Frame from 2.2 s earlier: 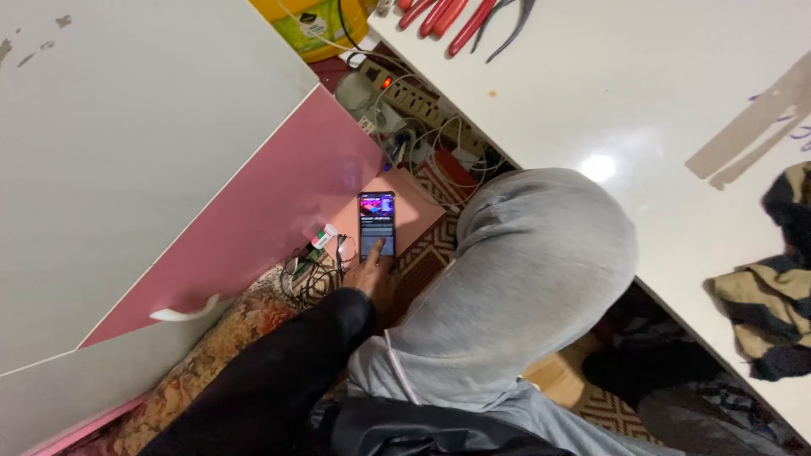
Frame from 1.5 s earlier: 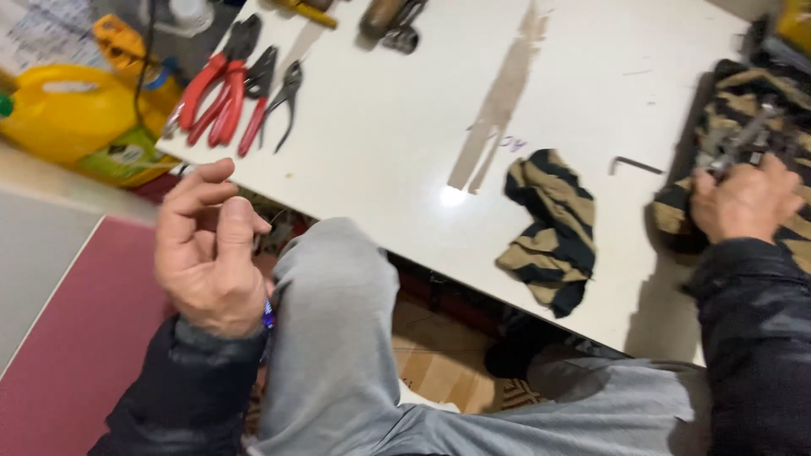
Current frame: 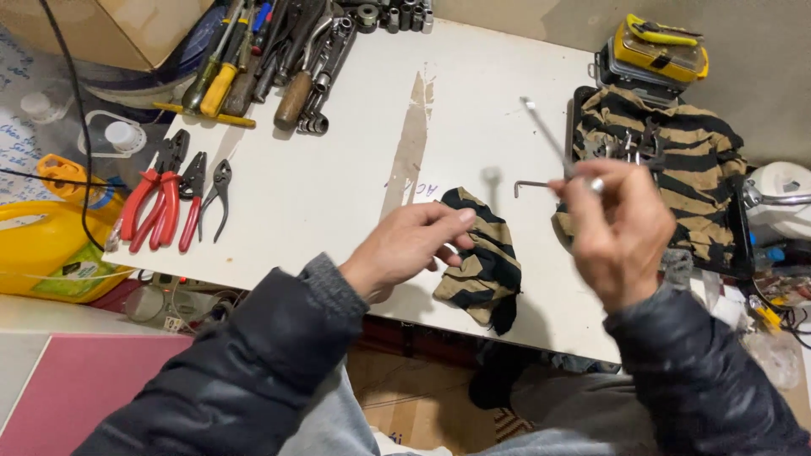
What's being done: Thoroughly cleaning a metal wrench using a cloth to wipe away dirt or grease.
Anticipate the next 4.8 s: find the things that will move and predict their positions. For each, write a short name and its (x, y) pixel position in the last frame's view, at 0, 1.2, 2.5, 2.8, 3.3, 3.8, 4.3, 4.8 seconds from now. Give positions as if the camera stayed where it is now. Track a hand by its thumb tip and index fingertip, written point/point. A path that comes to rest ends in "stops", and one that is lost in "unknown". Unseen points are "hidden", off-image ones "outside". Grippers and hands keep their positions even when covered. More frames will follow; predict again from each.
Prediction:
silver combination wrench: (558, 147) (431, 169) (445, 164) (434, 166) (415, 158) (433, 160) (429, 154) (388, 156)
black and tan striped rag: (482, 260) (487, 242) (464, 217) (504, 190) (499, 189) (499, 206) (465, 222) (513, 191)
left hand: (469, 212)/(475, 230) (424, 173)/(439, 187) (440, 216)/(454, 189) (458, 202)/(443, 196) (445, 182)/(432, 188) (473, 188)/(452, 171) (448, 180)/(449, 174) (406, 161)/(412, 170)
right hand: (586, 175)/(579, 172) (500, 247)/(493, 233) (464, 222)/(466, 195) (528, 173)/(540, 151) (541, 152)/(552, 147) (507, 170)/(519, 172) (462, 255)/(464, 184) (558, 171)/(552, 154)

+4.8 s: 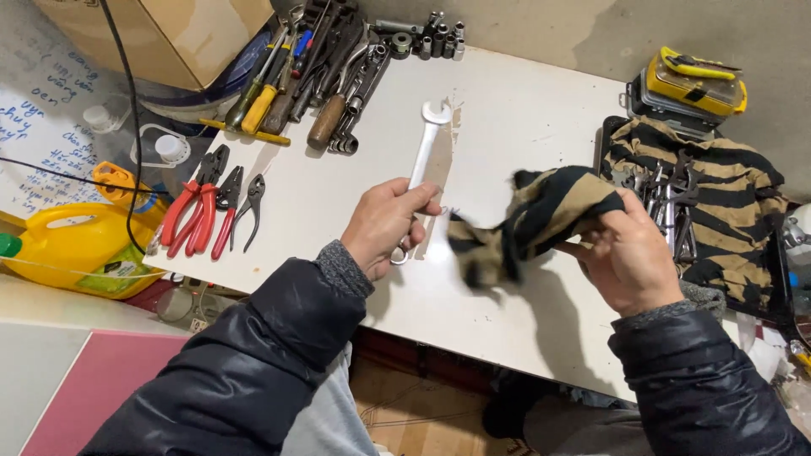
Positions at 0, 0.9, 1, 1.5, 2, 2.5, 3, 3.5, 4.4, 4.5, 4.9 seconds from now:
silver combination wrench: (417, 181) (512, 220) (502, 224) (517, 228) (527, 235) (504, 232) (512, 239) (513, 243) (520, 249) stops
black and tan striped rag: (539, 219) (539, 193) (519, 206) (553, 186) (562, 191) (537, 193) (546, 199) (541, 202) (544, 206) (553, 209) (542, 204)
left hand: (433, 187)/(439, 196) (490, 228)/(505, 251) (489, 225)/(503, 247) (495, 237)/(507, 263) (499, 242)/(497, 273) (494, 229)/(486, 264) (501, 240)/(490, 274) (508, 244)/(494, 280) (515, 257)/(499, 296) stops
right hand: (585, 204)/(580, 187) (557, 194)/(556, 189) (526, 211)/(524, 207) (567, 168)/(573, 159) (597, 169)/(596, 162) (545, 222)/(551, 153) (561, 179)/(560, 169) (544, 191)/(549, 167) (573, 171)/(560, 158) (586, 168)/(568, 164) (585, 179)/(574, 172)

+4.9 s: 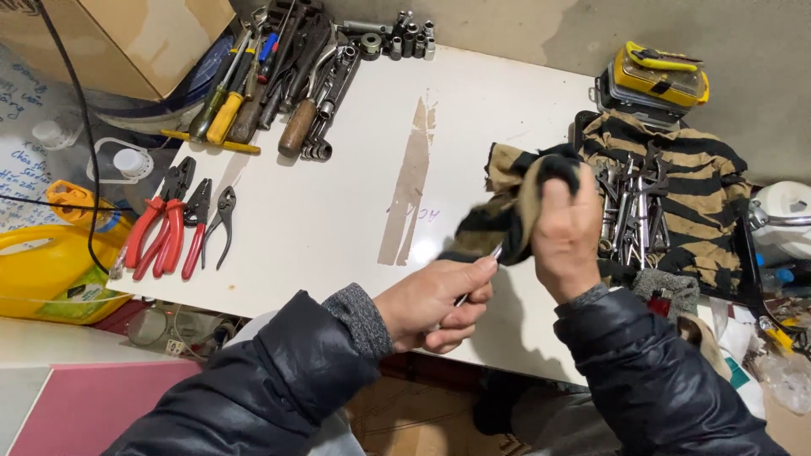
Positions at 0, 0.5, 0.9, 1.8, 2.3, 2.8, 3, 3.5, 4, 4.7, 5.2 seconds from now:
silver combination wrench: (494, 255) (489, 239) (497, 250) (487, 252) (502, 252) (475, 256) (478, 253) (458, 264) (480, 260) (481, 259) (476, 269)
black and tan striped rag: (517, 203) (497, 191) (537, 199) (531, 175) (542, 227) (530, 260) (531, 271) (526, 287) (542, 237) (543, 212) (517, 231)
left hand: (492, 257)/(478, 298) (487, 241)/(479, 281) (497, 254)/(488, 291) (482, 237)/(512, 261) (489, 255)/(510, 287) (464, 260)/(461, 280) (458, 254)/(453, 278) (447, 264)/(428, 285) (463, 265)/(461, 296) (468, 261)/(472, 290) (469, 270)/(466, 299)
right hand: (557, 176)/(546, 170) (523, 176)/(525, 145) (570, 163)/(555, 146) (549, 195)/(556, 147) (579, 170)/(560, 165) (535, 257)/(536, 231) (528, 244)/(525, 230) (529, 279)/(510, 268) (536, 219)/(519, 211) (542, 171)/(530, 162) (514, 229)/(514, 195)

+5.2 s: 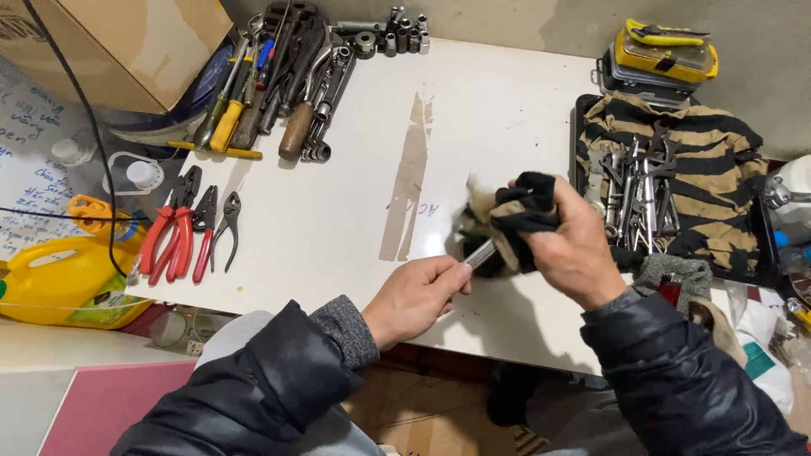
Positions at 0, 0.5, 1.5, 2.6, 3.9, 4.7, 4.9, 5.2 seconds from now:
silver combination wrench: (473, 261) (458, 242) (457, 244) (458, 239) (463, 237) (445, 231) (424, 225) (415, 221)
black and tan striped rag: (509, 222) (520, 205) (488, 202) (517, 191) (507, 198) (491, 211) (471, 236) (454, 244)
left hand: (465, 262)/(465, 291) (448, 252)/(454, 281) (447, 247)/(452, 277) (451, 247)/(449, 274) (454, 240)/(475, 260) (449, 240)/(456, 251) (441, 229)/(439, 234) (444, 235)/(433, 230)
right hand: (507, 219)/(505, 186) (542, 173)/(528, 162) (483, 212)/(476, 175) (549, 142)/(532, 144) (532, 150)/(509, 164) (481, 229)/(494, 184) (470, 256)/(476, 195) (452, 278)/(441, 216)

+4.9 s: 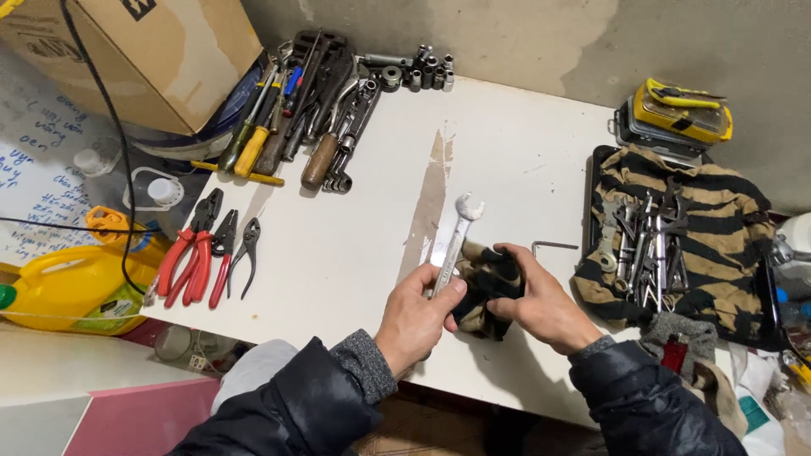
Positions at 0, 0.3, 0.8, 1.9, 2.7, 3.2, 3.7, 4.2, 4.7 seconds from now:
silver combination wrench: (445, 275) (436, 271) (412, 252) (468, 279) (462, 287) (471, 279) stops
black and tan striped rag: (488, 286) (472, 296) (485, 294) (473, 260) (496, 269) (476, 320) (473, 294) (515, 247) (525, 241)
left hand: (462, 282)/(458, 284) (465, 288)/(453, 281) (439, 264)/(429, 263) (458, 284)/(470, 296) (429, 248)/(466, 283) (433, 250)/(465, 304) (431, 242)/(472, 296) (430, 243)/(471, 273) (450, 255)/(476, 274)
right hand: (487, 308)/(495, 245) (469, 329)/(460, 265) (513, 308)/(492, 265) (481, 295)/(486, 238) (502, 290)/(494, 247) (478, 326)/(462, 283) (479, 311)/(463, 267) (514, 266)/(516, 230) (527, 259)/(533, 225)

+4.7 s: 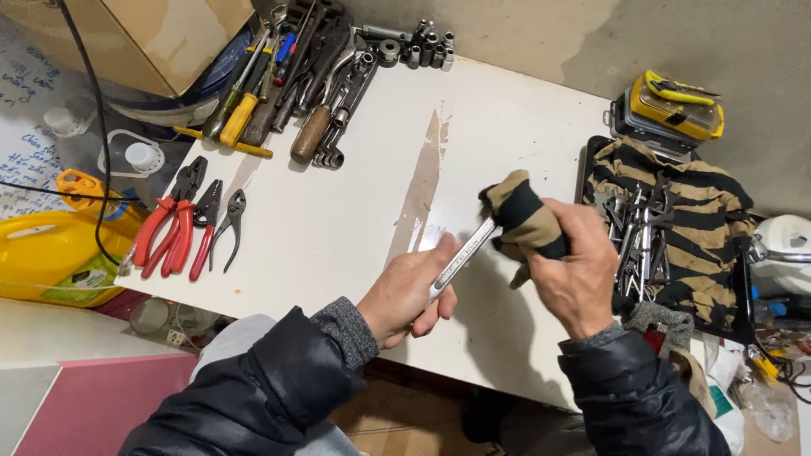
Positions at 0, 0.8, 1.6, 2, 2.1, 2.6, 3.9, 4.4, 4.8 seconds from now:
silver combination wrench: (461, 258) (430, 232) (456, 254) (459, 263) (460, 264) (476, 273) (471, 303) (463, 296) (471, 286)
black and tan striped rag: (522, 223) (492, 260) (469, 252) (476, 253) (480, 259) (517, 235) (522, 318) (523, 312) (531, 287)
left hand: (447, 232)/(470, 254) (453, 240)/(442, 265) (435, 232)/(458, 310) (439, 231)/(468, 305) (441, 234)/(459, 316) (466, 263)/(477, 305) (472, 302)/(436, 310) (462, 297)/(440, 307) (462, 289)/(449, 298)
right hand: (523, 242)/(531, 207) (549, 249)/(526, 223) (475, 278)/(461, 229) (481, 270)/(473, 235) (483, 268)/(478, 231) (531, 261)/(520, 207) (512, 310)/(492, 284) (508, 310)/(498, 271) (513, 271)/(524, 228)

